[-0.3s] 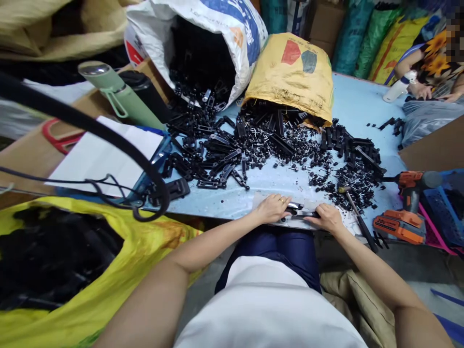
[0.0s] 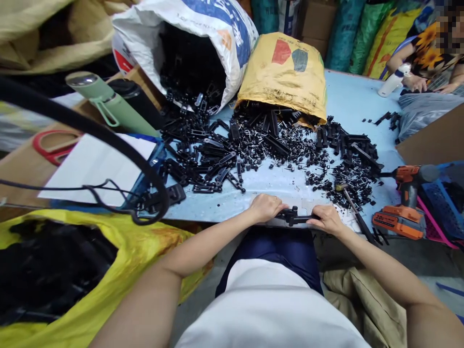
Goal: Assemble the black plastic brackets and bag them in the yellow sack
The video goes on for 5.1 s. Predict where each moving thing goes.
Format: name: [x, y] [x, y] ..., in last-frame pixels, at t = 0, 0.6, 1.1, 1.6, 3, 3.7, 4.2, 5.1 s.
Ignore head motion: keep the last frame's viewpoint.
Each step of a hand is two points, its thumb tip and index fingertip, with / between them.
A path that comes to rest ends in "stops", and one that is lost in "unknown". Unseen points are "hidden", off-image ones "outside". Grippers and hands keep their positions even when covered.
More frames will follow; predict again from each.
black plastic bracket: [294, 217] [302, 265] [295, 203] [289, 201] [304, 255] [270, 170] stops
small hammer: [355, 210] [355, 210] [349, 205] [336, 184] [351, 201] stops
black plastic bracket: hidden hidden hidden hidden hidden [279, 156] [279, 190] [289, 198]
short black plastic link arm: hidden hidden hidden hidden hidden [226, 171] [267, 188] [272, 196]
left hand: [288, 205]/[277, 207] [283, 240]/[278, 247] [281, 196]/[276, 196] [276, 201]/[283, 196] [297, 263]/[305, 227] [229, 157]/[230, 157] [266, 180]/[265, 170] [278, 196]/[281, 187]
right hand: [303, 220]/[313, 217] [323, 252]/[314, 252] [335, 200]/[337, 203] [334, 198]/[332, 204] [288, 216]/[279, 204] [273, 165]/[275, 147] [280, 197]/[277, 187] [286, 193]/[279, 182]

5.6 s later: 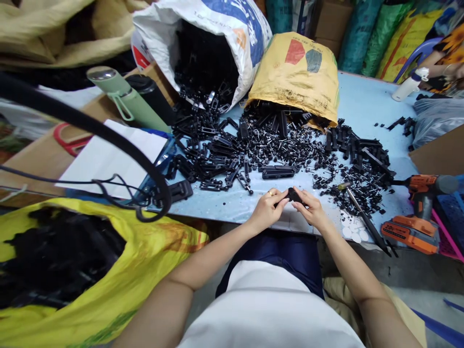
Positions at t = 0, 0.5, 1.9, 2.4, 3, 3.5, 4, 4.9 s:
black plastic bracket: [294, 196] [294, 197] [285, 204] [283, 208] [285, 209] [291, 206] [291, 206] [285, 205]
long black plastic bar: hidden hidden [309, 201] [305, 219] [304, 212] stops
short black plastic link arm: [280, 201] hidden hidden hidden hidden [281, 213] stops
left hand: [287, 198]/[292, 191] [285, 192]/[294, 185] [287, 211]/[289, 204] [294, 227]/[292, 206] [290, 215]/[289, 204] [312, 193]/[314, 190] [276, 191]/[273, 190] [270, 201]/[274, 195]
right hand: [292, 203]/[288, 186] [289, 205]/[296, 182] [318, 200]/[315, 196] [301, 223]/[306, 219] [301, 214]/[304, 211] [312, 207]/[316, 208] [314, 200]/[311, 197] [301, 204]/[298, 201]

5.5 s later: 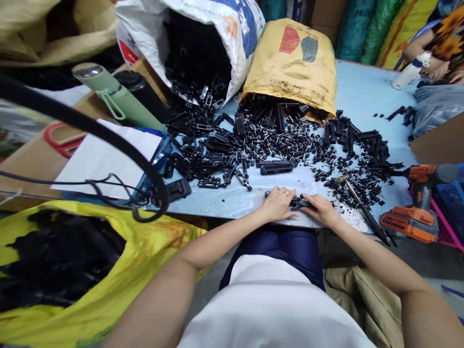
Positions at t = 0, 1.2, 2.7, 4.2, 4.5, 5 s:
black plastic bracket: [294, 202] [308, 234] [276, 177] stops
black plastic bracket: hidden hidden [284, 116] [292, 197] [293, 197] [292, 211]
short black plastic link arm: hidden hidden [231, 139] [282, 195] hidden hidden
left hand: [293, 211]/[292, 195] [294, 242]/[305, 210] [235, 141]/[241, 143] [283, 197]/[287, 187] [282, 196]/[288, 187] [279, 203]/[290, 200]
right hand: [302, 209]/[298, 197] [291, 200]/[286, 189] [284, 120]/[287, 116] [290, 199]/[286, 183] [289, 201]/[285, 183] [331, 130]/[334, 126]

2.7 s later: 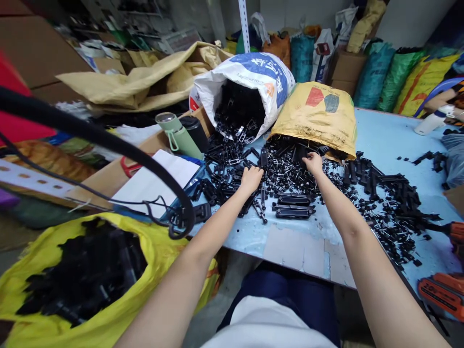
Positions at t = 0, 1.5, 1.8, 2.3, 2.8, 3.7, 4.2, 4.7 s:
black plastic bracket: [303, 155] [308, 240] [308, 240] [306, 255] [293, 247] [292, 246] [294, 247] [295, 249]
long black plastic bar: hidden hidden hidden [352, 173] [348, 201] [322, 265] [325, 262] [329, 262]
short black plastic link arm: [254, 172] [297, 236] hidden hidden hidden hidden hidden hidden
left hand: [257, 174]/[262, 175] [298, 239]/[303, 227] [297, 239]/[304, 228] [293, 243]/[304, 241] [307, 244]/[304, 226] [309, 282]/[309, 246] [309, 275]/[306, 245] [312, 269]/[307, 249]
right hand: [303, 158]/[306, 154] [305, 243]/[301, 222] [303, 245]/[300, 223] [349, 171]/[353, 167] [335, 203]/[332, 199] [308, 271]/[314, 265] [309, 266]/[314, 262] [312, 264]/[316, 260]

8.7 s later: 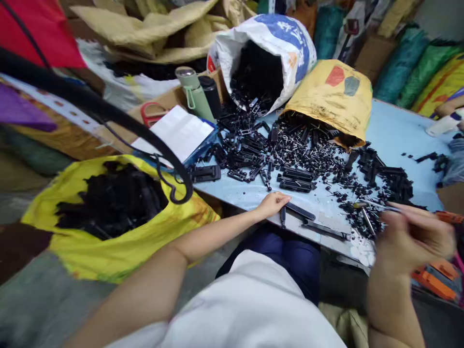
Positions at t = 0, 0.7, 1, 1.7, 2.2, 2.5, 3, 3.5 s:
black plastic bracket: [299, 212] [296, 214] [296, 216] [301, 224] [302, 224] [301, 227] [300, 288] [293, 216]
left hand: [289, 198]/[292, 200] [284, 200]/[286, 202] [286, 202]/[288, 200] [306, 230]/[307, 218] [305, 235]/[306, 217] [300, 220]/[292, 215] [285, 257]/[303, 256] [291, 217]/[296, 211]
right hand: [382, 204]/[387, 197] [316, 216]/[315, 222] [314, 215]/[313, 221] [312, 231]/[309, 218] [314, 230]/[310, 220] [309, 234]/[320, 232] [304, 241]/[289, 232] [305, 184]/[300, 185]

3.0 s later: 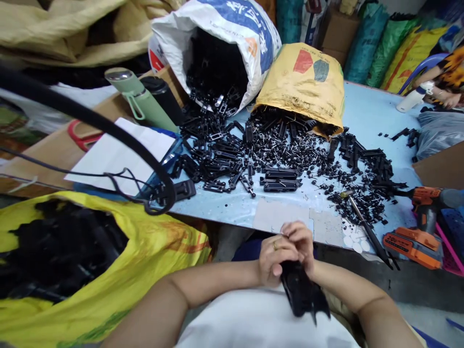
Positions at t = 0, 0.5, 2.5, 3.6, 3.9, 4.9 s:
black plastic bracket: [302, 288] [285, 214] [277, 186] stops
black plastic bracket: hidden hidden hidden [301, 132] [298, 210] [300, 215]
short black plastic link arm: hidden hidden hidden hidden [217, 183] [285, 207]
left hand: [276, 274]/[297, 261] [281, 220]/[285, 212] unknown
right hand: [295, 249]/[279, 241] [290, 183]/[285, 184] unknown

